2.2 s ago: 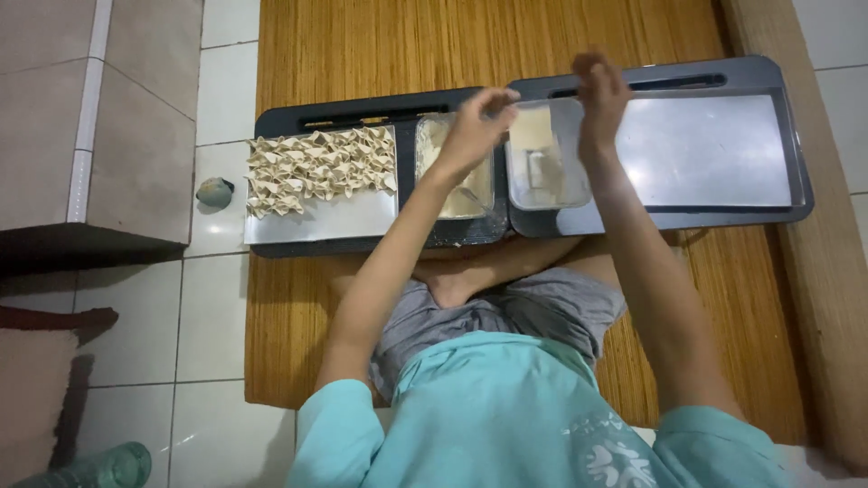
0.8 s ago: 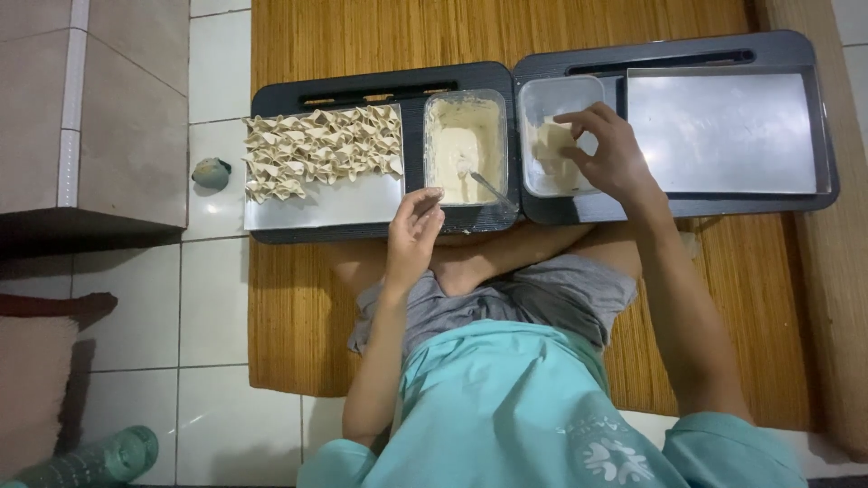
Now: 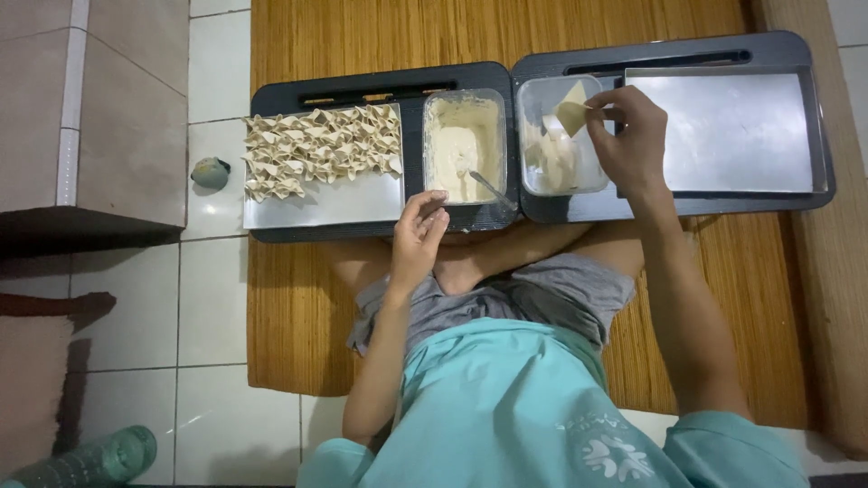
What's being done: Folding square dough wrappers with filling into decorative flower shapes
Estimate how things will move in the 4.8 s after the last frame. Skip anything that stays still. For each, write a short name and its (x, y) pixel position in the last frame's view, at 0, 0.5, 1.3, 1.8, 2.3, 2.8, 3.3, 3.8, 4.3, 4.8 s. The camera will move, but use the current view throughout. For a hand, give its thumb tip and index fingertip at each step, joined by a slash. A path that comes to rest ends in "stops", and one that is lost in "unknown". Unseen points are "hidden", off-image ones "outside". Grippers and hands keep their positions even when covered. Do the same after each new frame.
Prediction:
square dough wrapper: (572, 108) (562, 145) (569, 149) (566, 142) (570, 144) (596, 116) (619, 88) (552, 133) (572, 123) (468, 181)
square dough wrapper: hidden hidden hidden hidden hidden hidden (584, 127) (571, 131) (556, 135) (538, 141)
left hand: (445, 215)/(445, 195) (446, 216)/(443, 197) (446, 219)/(443, 200) (445, 218)/(442, 199) (445, 218)/(442, 201) (447, 217)/(447, 197) (445, 218)/(444, 197) (446, 218)/(442, 200) (445, 220)/(440, 200) (402, 193)/(447, 165)
right hand: (592, 110)/(591, 105) (571, 152)/(567, 139) (582, 146)/(575, 139) (576, 155)/(574, 147) (581, 163)/(576, 158) (609, 102)/(608, 105) (630, 81)/(635, 59) (571, 130)/(556, 117) (587, 113)/(574, 112) (485, 233)/(470, 170)

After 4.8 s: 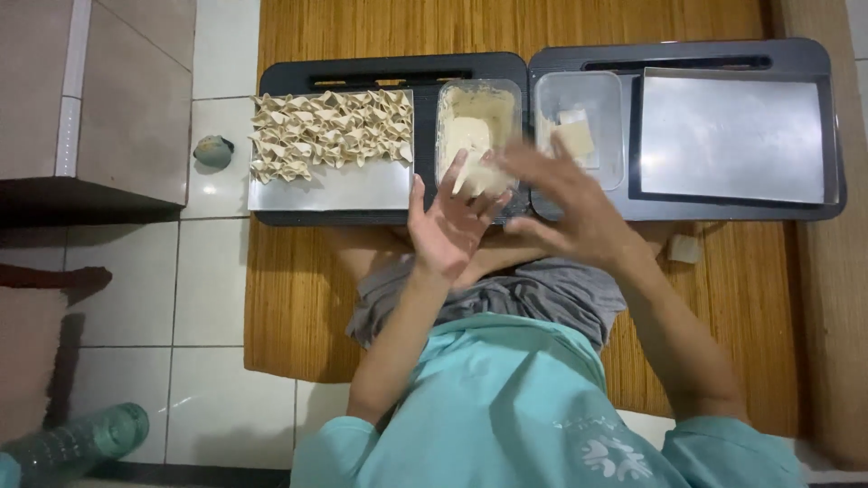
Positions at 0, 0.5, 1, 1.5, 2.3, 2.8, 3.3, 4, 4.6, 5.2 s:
square dough wrapper: (483, 174) (421, 197) (433, 201) (440, 209) (436, 206) (453, 168) (464, 168) (458, 172) stops
metal spoon: (499, 178) (501, 179) (511, 147) (505, 126) (556, 97) (546, 139) (542, 152) (622, 116) (542, 165) (564, 152)
left hand: (414, 182)/(461, 156) (402, 188)/(416, 160) (431, 193)/(434, 166) (448, 203)/(440, 177) (428, 198)/(434, 173) (426, 157)/(436, 129) (438, 161)/(452, 139) (436, 167)/(451, 141) (427, 168)/(441, 142) (430, 166)/(440, 138)
right hand: (499, 227)/(489, 162) (513, 211)/(511, 180) (533, 140)/(522, 126) (521, 113)/(510, 115) (584, 83)/(567, 90) (583, 123)/(554, 129) (569, 144)/(552, 150) (687, 109)/(657, 110) (574, 159)/(552, 165) (608, 158)/(576, 158)

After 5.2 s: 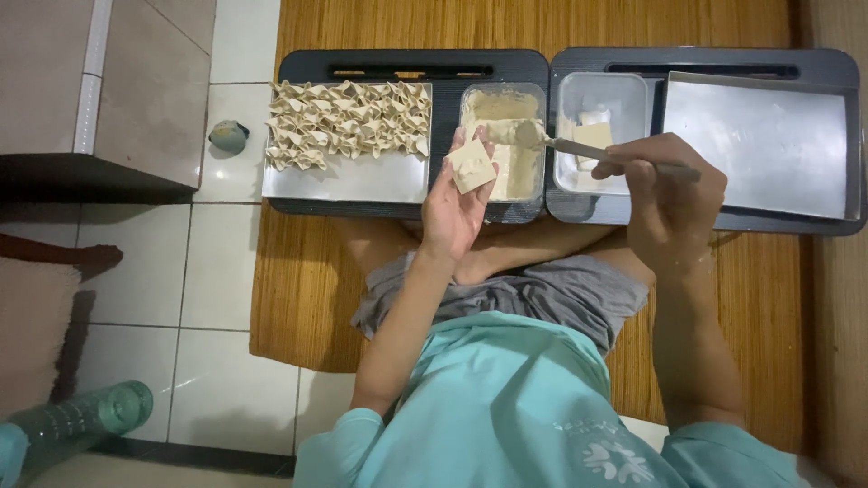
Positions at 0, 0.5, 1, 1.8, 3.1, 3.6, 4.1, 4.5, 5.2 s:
square dough wrapper: (471, 167) (475, 164) (477, 162) (477, 163) (470, 164) (467, 170) (490, 184) (512, 180) (519, 197)
metal spoon: (590, 152) (554, 172) (579, 154) (579, 157) (627, 126) (533, 180) stops
left hand: (447, 161)/(458, 133) (448, 161)/(462, 135) (457, 162)/(466, 135) (451, 161)/(468, 136) (447, 167)/(458, 130) (441, 176)/(446, 139) (480, 203)/(464, 162) (532, 220)/(486, 159) (529, 226)/(500, 167)
right hand: (636, 160)/(601, 159) (583, 173)/(562, 172) (624, 160)/(601, 163) (617, 159)/(590, 166) (681, 129)/(659, 125) (555, 173)/(561, 160) (522, 188)/(514, 179) (530, 183)/(533, 164) (544, 201)/(540, 180)

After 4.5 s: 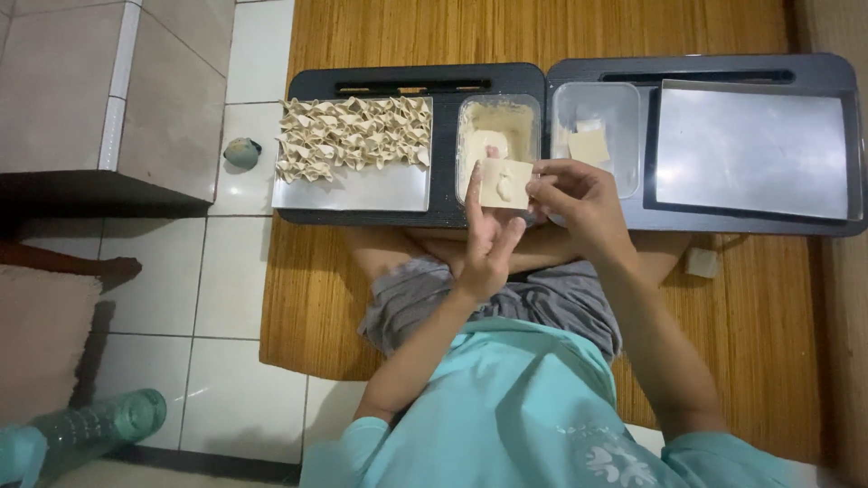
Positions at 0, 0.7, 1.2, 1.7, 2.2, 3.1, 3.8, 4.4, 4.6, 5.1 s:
square dough wrapper: (506, 184) (514, 201) (514, 198) (520, 195) (524, 198) (513, 197) (515, 195) (513, 204) (509, 204) (506, 206)
left hand: (526, 222)/(480, 165) (525, 229)/(495, 173) (518, 217)/(494, 175) (524, 208)/(497, 165) (529, 209)/(505, 166) (520, 206)/(503, 180) (520, 217)/(512, 200) (499, 215)/(497, 203) (493, 215)/(489, 200) (518, 234)/(487, 180)
right hand: (523, 187)/(526, 169) (538, 204)/(534, 184) (542, 199)/(537, 185) (533, 206)/(539, 171) (539, 200)/(542, 176) (523, 195)/(534, 173) (516, 205)/(521, 182) (523, 208)/(527, 187) stops

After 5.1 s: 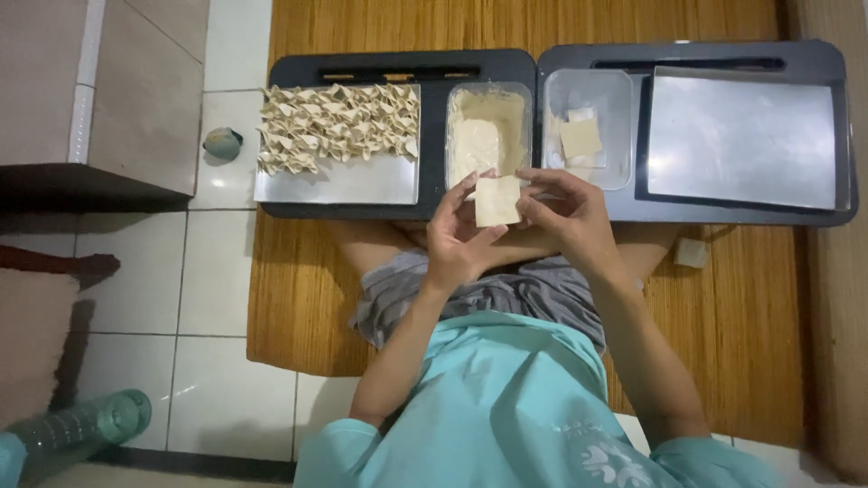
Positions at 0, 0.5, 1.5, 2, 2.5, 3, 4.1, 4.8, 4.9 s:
left hand: (511, 229)/(479, 174) (502, 210)/(474, 182) (495, 200)/(473, 181) (499, 207)/(480, 190) (498, 206)/(489, 195) (494, 201)/(488, 194) (504, 215)/(503, 205) (492, 205)/(482, 195) (485, 203)/(475, 194)
right hand: (511, 207)/(516, 175) (508, 211)/(512, 179) (518, 193)/(516, 183) (514, 199)/(510, 197) (508, 208)/(510, 190) (510, 205)/(509, 197) (511, 214)/(509, 200) (505, 209)/(505, 192) (498, 226)/(504, 200)

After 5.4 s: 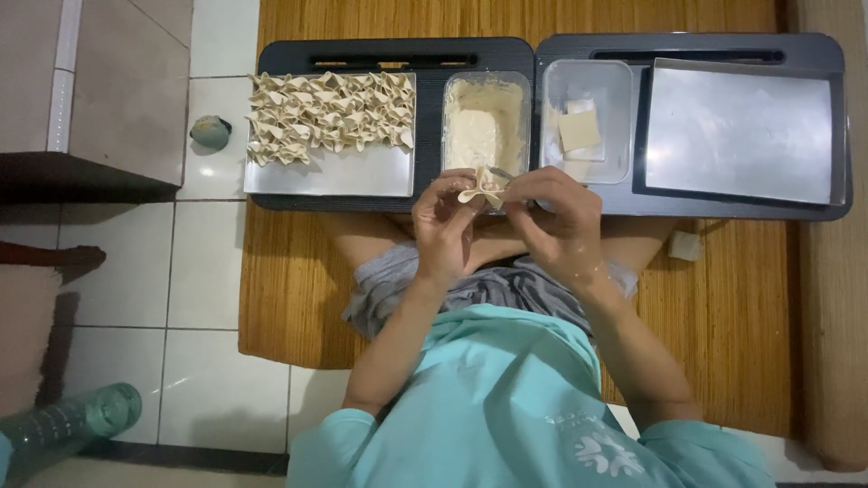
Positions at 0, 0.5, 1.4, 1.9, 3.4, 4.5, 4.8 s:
square dough wrapper: (483, 190) (480, 192) (496, 212) (495, 195) (490, 199) (507, 213) (485, 197)
left hand: (483, 193)/(469, 190) (483, 194)/(473, 192) (493, 210)/(498, 197) (483, 203)/(487, 192) (489, 212)/(484, 203) (495, 216)/(455, 201) (479, 205)/(440, 202)
right hand: (501, 199)/(503, 195) (488, 205)/(497, 186) (516, 215)/(514, 201) (511, 200)/(514, 193) (493, 226)/(505, 202) (507, 206)/(509, 201) (493, 226)/(506, 204)

